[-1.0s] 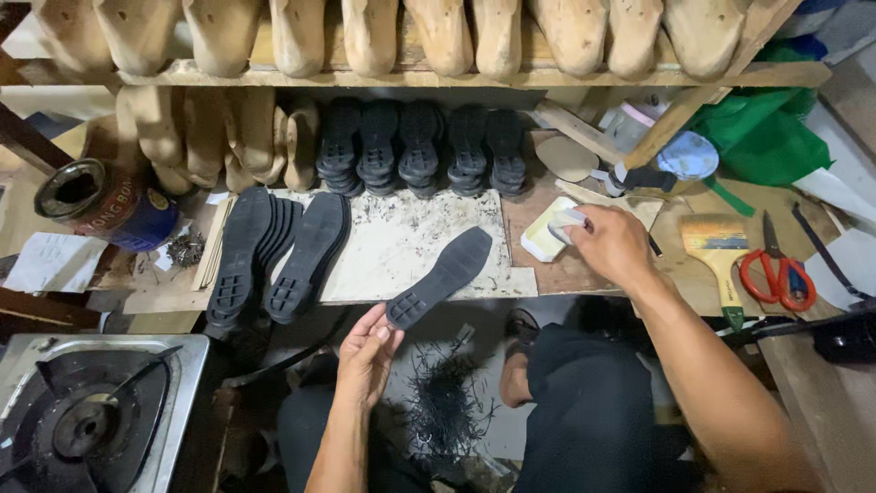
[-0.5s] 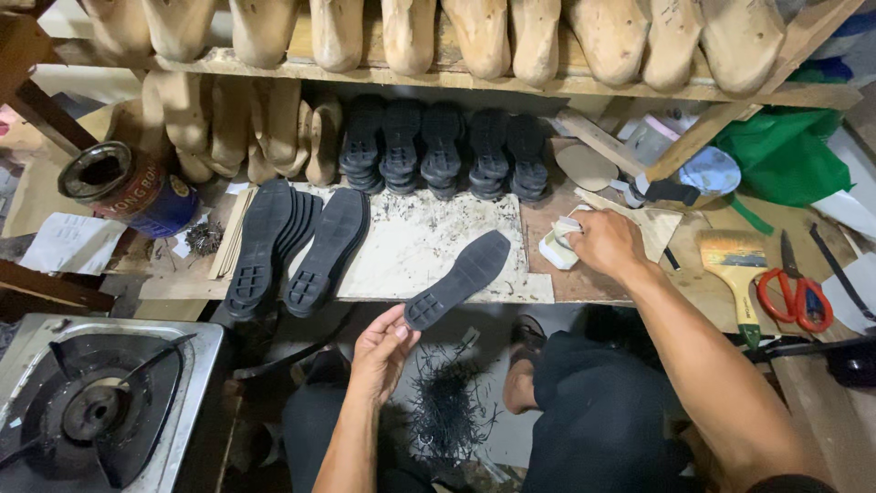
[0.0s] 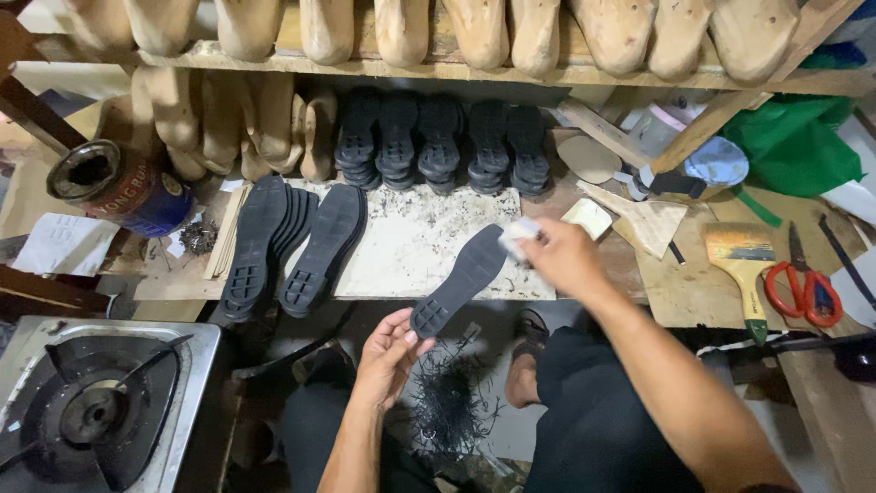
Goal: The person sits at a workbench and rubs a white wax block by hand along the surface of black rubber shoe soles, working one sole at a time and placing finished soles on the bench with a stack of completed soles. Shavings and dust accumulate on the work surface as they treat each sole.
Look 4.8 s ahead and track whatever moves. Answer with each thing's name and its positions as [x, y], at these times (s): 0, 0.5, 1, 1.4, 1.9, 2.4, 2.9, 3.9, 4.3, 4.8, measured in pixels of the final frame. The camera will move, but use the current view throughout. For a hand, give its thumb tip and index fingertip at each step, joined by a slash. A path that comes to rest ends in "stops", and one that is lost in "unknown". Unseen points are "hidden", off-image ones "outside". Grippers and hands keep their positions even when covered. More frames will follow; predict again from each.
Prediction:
white wax block: [517, 237] [497, 216] [509, 226] [493, 240] [470, 265] [434, 328] [456, 325] [477, 237] [496, 272] [527, 400]
black rubber shoe sole: [460, 281] [464, 281] [466, 279] [463, 284] [460, 286] [472, 271] [473, 274] [468, 282] [473, 272] [442, 282]
left hand: [412, 334]/[413, 312] [420, 334]/[420, 311] [418, 335]/[420, 313] [417, 340]/[419, 318] [419, 339]/[420, 318] [422, 335]/[420, 312] [422, 328]/[420, 306] [426, 327]/[427, 305] [427, 328]/[425, 302] [401, 331]/[393, 303]
right hand: [523, 244]/[528, 231] [493, 225]/[496, 210] [511, 233]/[509, 217] [498, 252]/[496, 235] [479, 269]/[471, 261] [457, 335]/[434, 323] [474, 327]/[466, 309] [487, 242]/[480, 228] [511, 279]/[504, 264] [536, 407]/[533, 391]

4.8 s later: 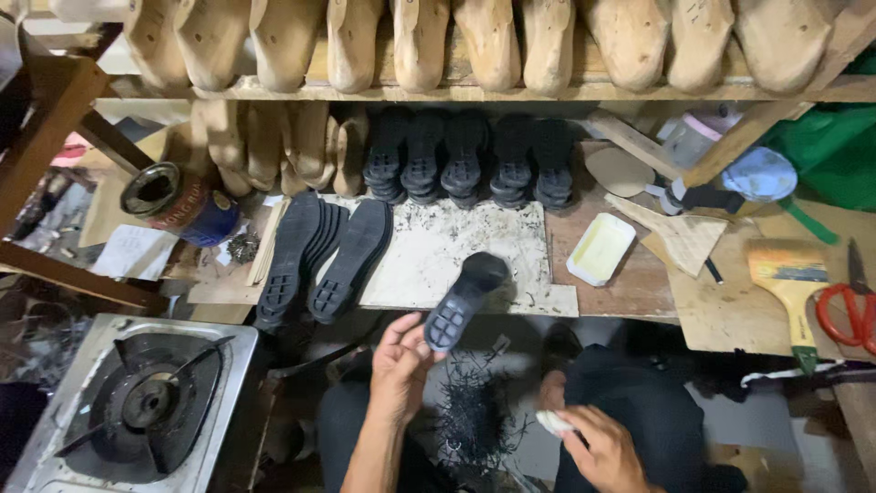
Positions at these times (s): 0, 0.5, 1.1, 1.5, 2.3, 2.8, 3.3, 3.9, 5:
white wax block: [553, 422] [533, 415] [531, 409] [531, 408] [491, 273] [460, 262] [490, 258] [456, 291] [458, 323]
black rubber shoe sole: [464, 297] [366, 134] [379, 137] stops
black rubber shoe sole: [350, 259] [350, 259] [350, 259] [350, 247] [464, 283] [466, 283] [471, 284] [475, 273] [482, 268]
left hand: [422, 344]/[416, 316] [351, 162]/[337, 144] [350, 170]/[335, 164] [338, 301]/[322, 281] [426, 344]/[421, 321] [429, 338]/[424, 317] [434, 344]/[432, 326] [434, 339]/[436, 323] [439, 330]/[434, 309]
right hand: [562, 429]/[559, 412] [543, 420]/[538, 404] [538, 415]/[535, 398] [537, 417]/[536, 397] [498, 280]/[501, 263] [474, 258]/[465, 245] [502, 266]/[496, 253] [474, 285]/[461, 273] [474, 323]/[466, 306]

